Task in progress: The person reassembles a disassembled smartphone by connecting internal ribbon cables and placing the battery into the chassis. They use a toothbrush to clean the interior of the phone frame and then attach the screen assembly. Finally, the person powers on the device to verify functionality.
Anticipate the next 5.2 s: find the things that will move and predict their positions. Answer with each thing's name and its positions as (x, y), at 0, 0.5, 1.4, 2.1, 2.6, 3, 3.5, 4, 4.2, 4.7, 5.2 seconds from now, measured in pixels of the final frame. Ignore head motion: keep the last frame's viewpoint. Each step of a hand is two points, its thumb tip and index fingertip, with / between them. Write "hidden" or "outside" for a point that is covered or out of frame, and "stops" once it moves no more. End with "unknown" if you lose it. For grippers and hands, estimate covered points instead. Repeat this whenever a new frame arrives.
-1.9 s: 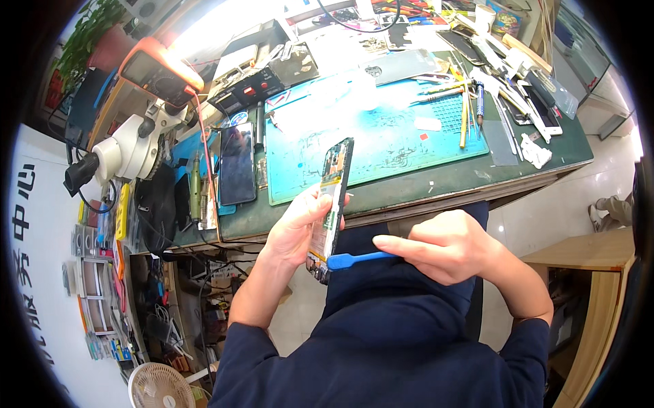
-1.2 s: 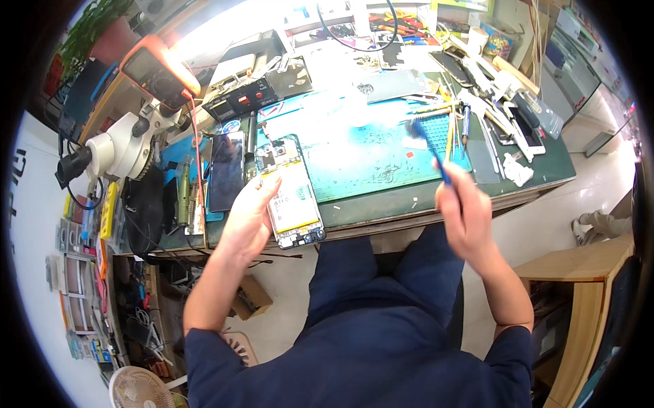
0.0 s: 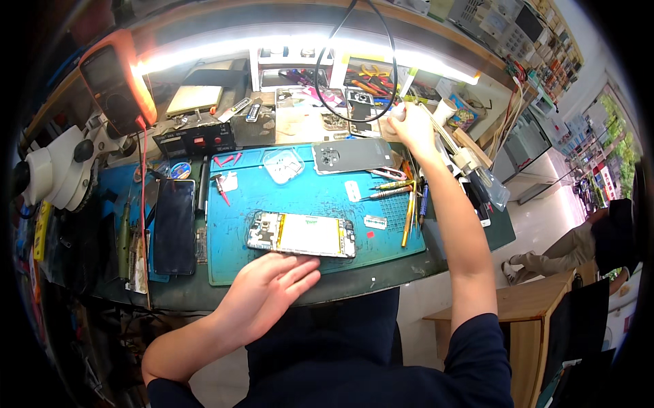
blue toothbrush: (434, 174) (434, 174) (434, 174) (432, 169) (467, 192) (463, 178) (415, 217) (456, 214) (472, 250) (452, 303) (450, 318)
small white squeeze bottle: (396, 114) (396, 116) (395, 118) (395, 118) (395, 118) (395, 118) (395, 118) (384, 112) (389, 110) (435, 250) (440, 268)
phone midframe with black film: (361, 110) (358, 109) (391, 216) (260, 279) (230, 266) (210, 269) (227, 263) (210, 253) (204, 249) stops
left hand: (291, 256)/(305, 255) (284, 255)/(300, 254) (369, 236)/(362, 217) (294, 353)/(276, 222) (267, 340)/(244, 219) (188, 264)/(214, 245) (200, 269)/(202, 263) (392, 142)/(378, 106) (392, 125)/(381, 105) (408, 244)/(439, 231) (412, 261)/(439, 252)
right hand: (389, 117)/(402, 109) (373, 115)/(386, 116) (396, 260)/(409, 258) (435, 184)/(439, 170) (465, 191)/(467, 183) (470, 187)/(470, 181) (433, 225)/(425, 216) (462, 241)/(460, 222) (473, 255)/(461, 239) (456, 309)/(433, 295) (450, 322)/(429, 308)

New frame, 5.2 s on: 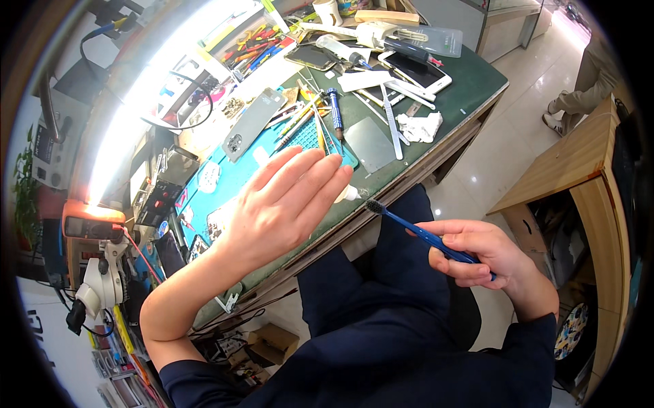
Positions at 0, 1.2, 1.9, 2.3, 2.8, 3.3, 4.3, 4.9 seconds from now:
blue toothbrush: (431, 239) (446, 214) (275, 266) (221, 271) (230, 252) (256, 272) (265, 277) (274, 298)
small white squeeze bottle: (343, 191) (263, 64) hidden hidden hidden hidden hidden hidden
phone midframe with black film: (209, 270) hidden (232, 265) (234, 264) (208, 277) (190, 283) stops
left hand: (319, 196)/(345, 167) (271, 75)/(244, 63) (206, 254)/(191, 245) (210, 256)/(194, 242) (160, 295)/(170, 237) (182, 320)/(158, 242) (206, 324)/(153, 268) (189, 326)/(142, 274)
right hand: (447, 239)/(414, 230) (474, 220)/(442, 210) (331, 263)/(306, 240) (258, 279)/(253, 265) (254, 271)/(260, 261) (309, 265)/(279, 248) (329, 283)/(289, 274) (328, 299)/(296, 287)

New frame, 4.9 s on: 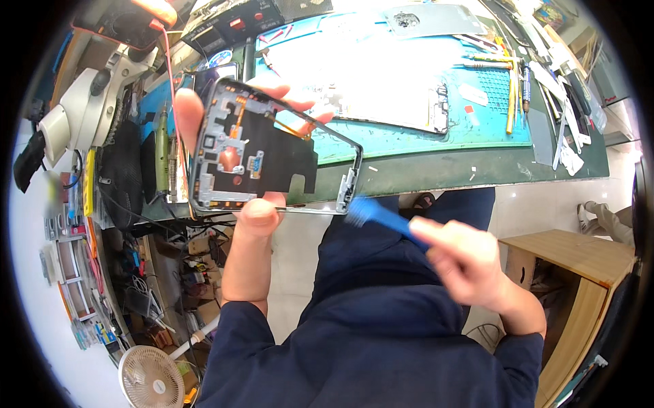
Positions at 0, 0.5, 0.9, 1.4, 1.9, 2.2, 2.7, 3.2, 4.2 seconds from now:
blue toothbrush: (409, 233) (424, 190) (456, 240) (469, 246) (444, 278) (470, 250) (497, 257) (477, 267) (489, 264)
phone midframe with black film: (274, 153) (337, 116) (393, 129) (431, 176) (434, 187) (432, 189) (441, 213) (457, 243) (453, 248)
left hand: (243, 233)/(176, 92) (259, 202)/(348, 71) (304, 142)/(429, 104) (364, 213)/(458, 144) (375, 213)/(459, 155) (375, 217)/(463, 162) (422, 190)/(463, 202) (451, 221)/(466, 226) (450, 234)/(459, 245)
right hand: (434, 254)/(416, 225) (395, 217)/(388, 215) (458, 263)/(467, 234) (466, 279)/(469, 259) (466, 284)/(470, 266) (466, 285)/(468, 264) (500, 277)/(503, 261) (496, 283)/(488, 269) (514, 280)/(505, 263)

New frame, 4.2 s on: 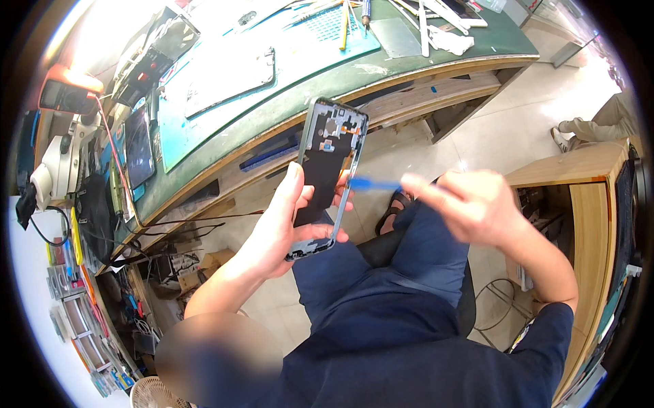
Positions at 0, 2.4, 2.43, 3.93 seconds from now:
blue toothbrush: (399, 186) (359, 199) (356, 206) (412, 154)
phone midframe with black film: (325, 175) (252, 160) (253, 159) (336, 197)
left hand: (292, 155)/(350, 176) (224, 218)/(291, 117) (225, 217)/(293, 117) (300, 178)/(363, 203)
right hand: (450, 197)/(411, 174) (382, 235)/(357, 209) (381, 238)/(356, 213) (451, 175)/(425, 149)

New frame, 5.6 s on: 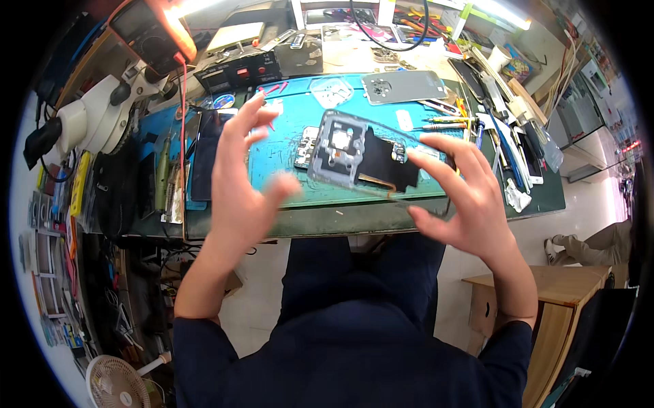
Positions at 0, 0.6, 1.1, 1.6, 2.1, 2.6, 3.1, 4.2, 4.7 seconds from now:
opened smartphone with exposed battery: (342, 158) (342, 158) (353, 160) (360, 163) (339, 171) stops
phone midframe with black film: (380, 160) (349, 129) (402, 111) (395, 118) (356, 133) (355, 133) (349, 145) (349, 150) (362, 133)
left hand: (315, 178)/(288, 106) (308, 102)/(320, 108) (334, 181)/(341, 121) (361, 161)/(356, 136) (346, 143)/(353, 146) (337, 164)/(343, 158) (310, 204)/(308, 188) (323, 222)/(324, 190) (316, 204)/(325, 150)
right hand: (419, 212)/(410, 161) (357, 158)/(354, 143) (412, 122)/(412, 119) (404, 133)/(406, 128) (362, 151)/(363, 140) (355, 164)/(357, 158) (355, 178)/(358, 172) (361, 182)/(356, 171) (364, 169)/(363, 163)

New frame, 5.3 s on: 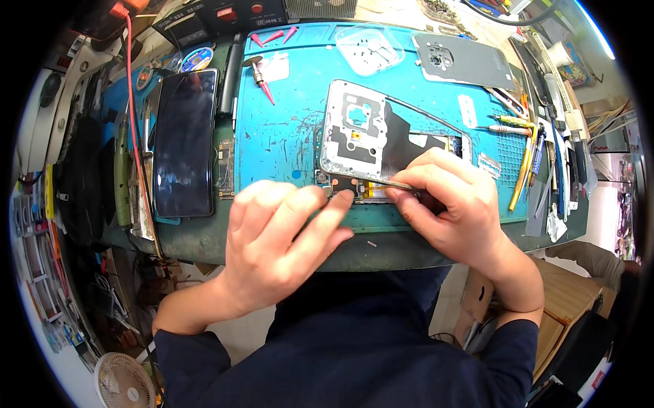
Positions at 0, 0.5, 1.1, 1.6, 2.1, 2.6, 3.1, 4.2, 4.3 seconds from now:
phone midframe with black film: (391, 143) (390, 144) (387, 147) (388, 149) (387, 152) (387, 159) (382, 157) (385, 165) (385, 165)
left hand: (333, 230)/(337, 190) (341, 239)/(349, 195) (340, 238)/(352, 197) (341, 237)/(352, 195) (335, 232)/(350, 196) (309, 208)/(288, 130) (333, 214)/(320, 96) (327, 217)/(318, 123) (326, 222)/(316, 133)
right hand: (398, 190)/(399, 181) (397, 192)/(397, 183) (396, 197)/(398, 186) (398, 196)/(397, 185) (397, 197)/(398, 185) (392, 204)/(395, 186) (391, 220)/(399, 178) (429, 207)/(424, 132) (429, 207)/(424, 133)

